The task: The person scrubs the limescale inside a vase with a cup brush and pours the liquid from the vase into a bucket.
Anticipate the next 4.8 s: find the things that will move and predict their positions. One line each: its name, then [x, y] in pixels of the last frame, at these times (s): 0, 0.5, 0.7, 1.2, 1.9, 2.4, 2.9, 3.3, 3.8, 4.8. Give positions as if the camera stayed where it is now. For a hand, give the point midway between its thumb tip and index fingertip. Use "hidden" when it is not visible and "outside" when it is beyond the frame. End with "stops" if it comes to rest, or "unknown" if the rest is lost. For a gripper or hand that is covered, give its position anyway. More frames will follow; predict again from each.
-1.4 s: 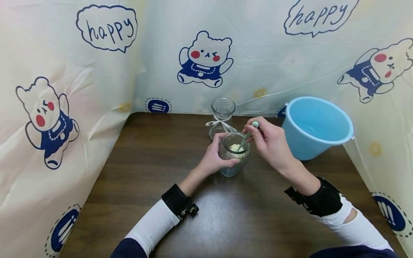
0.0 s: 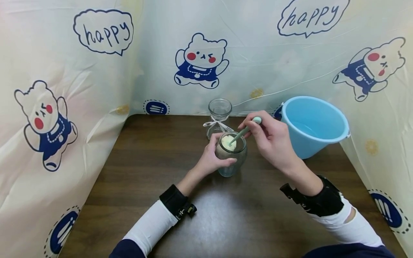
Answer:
green-handled sponge cup brush: [237, 138] [238, 138] [237, 142] [237, 142] [237, 143] [236, 146] [237, 146] [241, 144] [241, 144] [243, 139]

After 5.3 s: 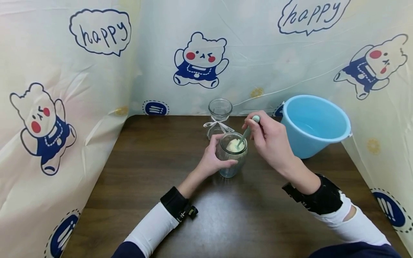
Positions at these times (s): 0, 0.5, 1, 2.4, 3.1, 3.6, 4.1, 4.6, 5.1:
green-handled sponge cup brush: [242, 139] [240, 138] [239, 138] [236, 142] [235, 147] [237, 148] stops
right hand: [240, 123] [239, 123] [239, 123] [240, 123] [233, 129] [234, 130] [233, 134] stops

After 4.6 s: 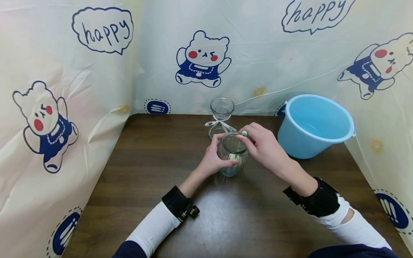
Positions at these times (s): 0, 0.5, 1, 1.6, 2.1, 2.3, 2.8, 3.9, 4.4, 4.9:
green-handled sponge cup brush: [239, 150] [239, 150] [240, 148] [237, 150] [235, 149] [233, 150] [233, 150] [242, 140] [240, 137] [240, 136]
right hand: [233, 137] [235, 137] [236, 135] [233, 137] [229, 137] [227, 138] [226, 138] [239, 122] stops

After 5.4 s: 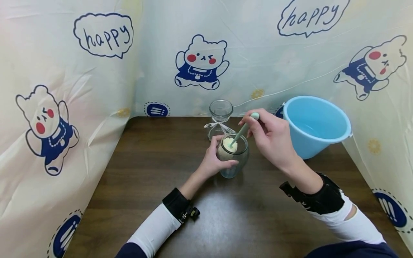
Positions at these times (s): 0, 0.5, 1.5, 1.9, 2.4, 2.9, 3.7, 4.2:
right hand: [239, 120] [244, 118] [240, 121] [237, 123] [238, 125] [237, 124] [232, 129] unknown

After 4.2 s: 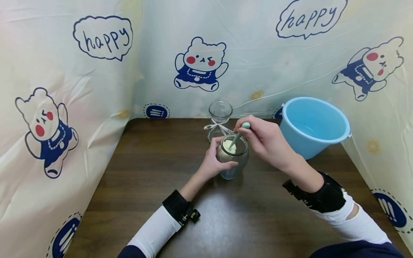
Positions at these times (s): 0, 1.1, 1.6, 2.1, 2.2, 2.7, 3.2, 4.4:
green-handled sponge cup brush: hidden [237, 151] [243, 150] [244, 147] [247, 144] [251, 137] [292, 112] [292, 198]

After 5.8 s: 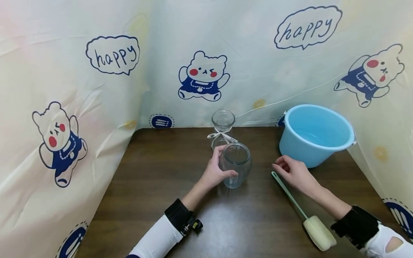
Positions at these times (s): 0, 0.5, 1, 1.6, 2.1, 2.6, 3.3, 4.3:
large ribbed glass vase: [235, 166] [235, 165] [234, 166] [236, 166] [286, 159] [360, 159] [392, 122] [371, 111]
left hand: [228, 158] [211, 149] [202, 155] [201, 159] [206, 161] [207, 161] [205, 163] [202, 164]
right hand: [269, 166] [243, 159] [232, 158] [233, 160] [283, 151] [361, 147] [392, 105] [330, 120]

